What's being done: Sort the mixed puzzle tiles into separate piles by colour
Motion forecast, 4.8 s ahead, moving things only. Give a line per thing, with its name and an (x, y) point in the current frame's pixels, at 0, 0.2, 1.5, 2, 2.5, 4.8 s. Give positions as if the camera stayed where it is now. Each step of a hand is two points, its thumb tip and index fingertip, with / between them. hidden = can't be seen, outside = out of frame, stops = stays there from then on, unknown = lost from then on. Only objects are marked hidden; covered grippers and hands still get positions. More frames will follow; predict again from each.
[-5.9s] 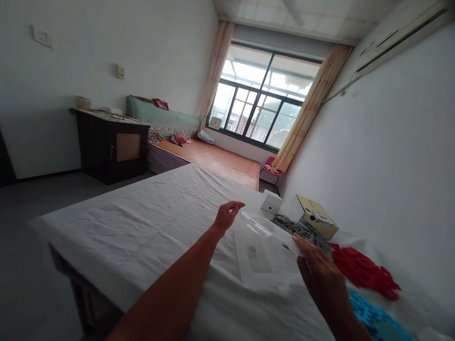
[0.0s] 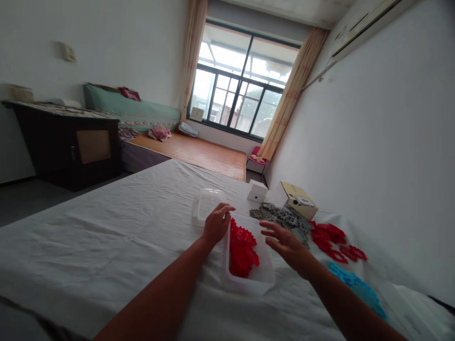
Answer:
small bunch of red tiles: (328, 234) (328, 234) (328, 235) (328, 234) (321, 212) (240, 238)
right hand: (265, 240)/(259, 225) (293, 232)/(288, 222) (330, 243)/(323, 228) (332, 242)/(323, 233) (317, 216)/(312, 207) (335, 233)/(333, 220)

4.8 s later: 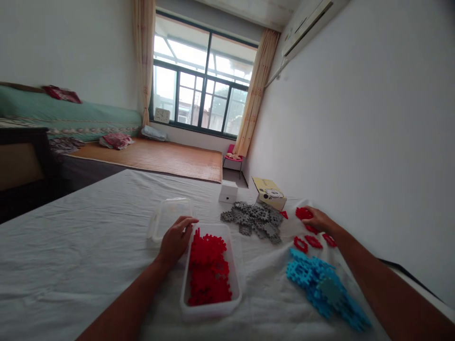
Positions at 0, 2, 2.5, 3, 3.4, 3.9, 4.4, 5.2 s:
handful of red tiles: (308, 243) hidden (308, 220) (306, 217) (305, 216) (251, 226) (210, 271) hidden

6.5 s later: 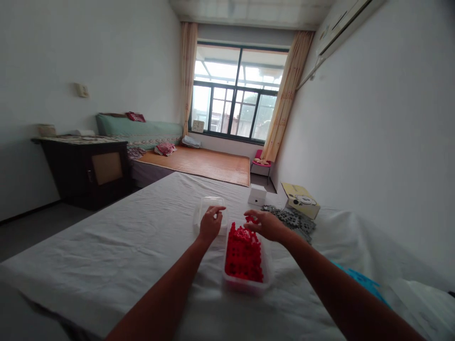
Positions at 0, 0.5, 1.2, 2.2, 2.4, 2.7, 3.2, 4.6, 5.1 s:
clear plastic lid: (209, 209) (209, 209) (244, 229) (243, 250) (244, 251) (241, 247) (239, 248) (402, 245) (399, 245)
clear plastic container: (245, 258) (245, 258) (245, 258) (242, 266) (243, 266) (240, 261) (237, 261) (396, 255) (388, 250)
left hand: (219, 213)/(225, 209) (199, 232)/(209, 220) (221, 236)/(232, 229) (219, 291)/(232, 258) (218, 289)/(229, 260) (221, 283)/(226, 262) (222, 282)/(224, 262) unknown
right hand: (247, 228)/(244, 221) (267, 252)/(261, 243) (279, 267)/(274, 260) (259, 271)/(263, 250) (261, 269)/(265, 250) (262, 266)/(258, 249) (262, 267)/(260, 245) (432, 255)/(426, 250) outside

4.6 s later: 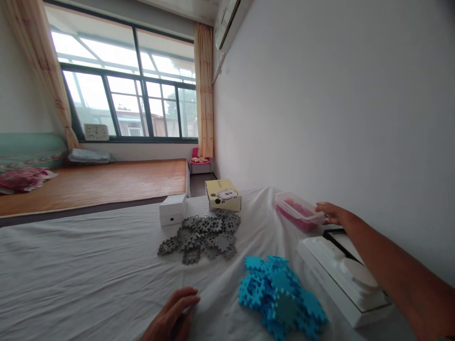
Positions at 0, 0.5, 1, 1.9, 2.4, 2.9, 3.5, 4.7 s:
flat black-edged box: (347, 242) (358, 254) (355, 258) stops
small white box lid: (173, 209) (173, 209) (173, 209) (173, 209) (161, 218) (150, 294) (101, 288) (107, 279)
small white box base: hidden hidden hidden hidden (156, 225) outside outside outside
bunch of blue tiles: (281, 296) (281, 296) (281, 296) (281, 296) (281, 296) (281, 296) (281, 296) (263, 278)
right hand: (315, 210)/(312, 206) (369, 270)/(364, 246) (365, 302)/(382, 268) (145, 275)/(159, 235) (148, 220)/(161, 208) (151, 339)/(167, 282) (101, 302)/(108, 283) (269, 295)/(266, 265)

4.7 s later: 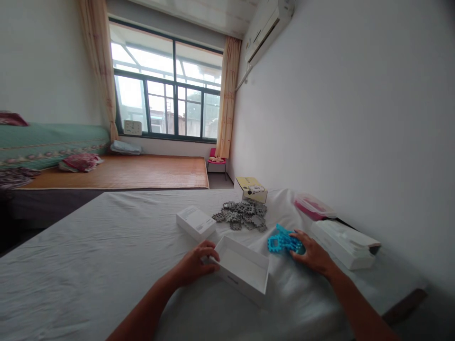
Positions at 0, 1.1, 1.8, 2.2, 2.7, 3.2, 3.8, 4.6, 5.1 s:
bunch of blue tiles: (288, 243) (284, 242) (240, 258) (242, 264) (234, 259) (243, 264) (243, 264) (243, 264) hidden
bunch of blue tiles: hidden hidden (281, 243) (281, 243) (281, 243) (279, 243) (275, 242) (241, 249) (232, 253)
left hand: (218, 271)/(218, 264) (219, 270)/(219, 263) (219, 272)/(223, 250) stops
right hand: (293, 252)/(290, 235) (298, 250)/(286, 233) (254, 265)/(238, 242) (250, 267)/(248, 265) (233, 265)/(231, 259) (276, 247)/(276, 230) (276, 245)/(275, 231) (239, 242)/(237, 236) (246, 259)/(241, 255)

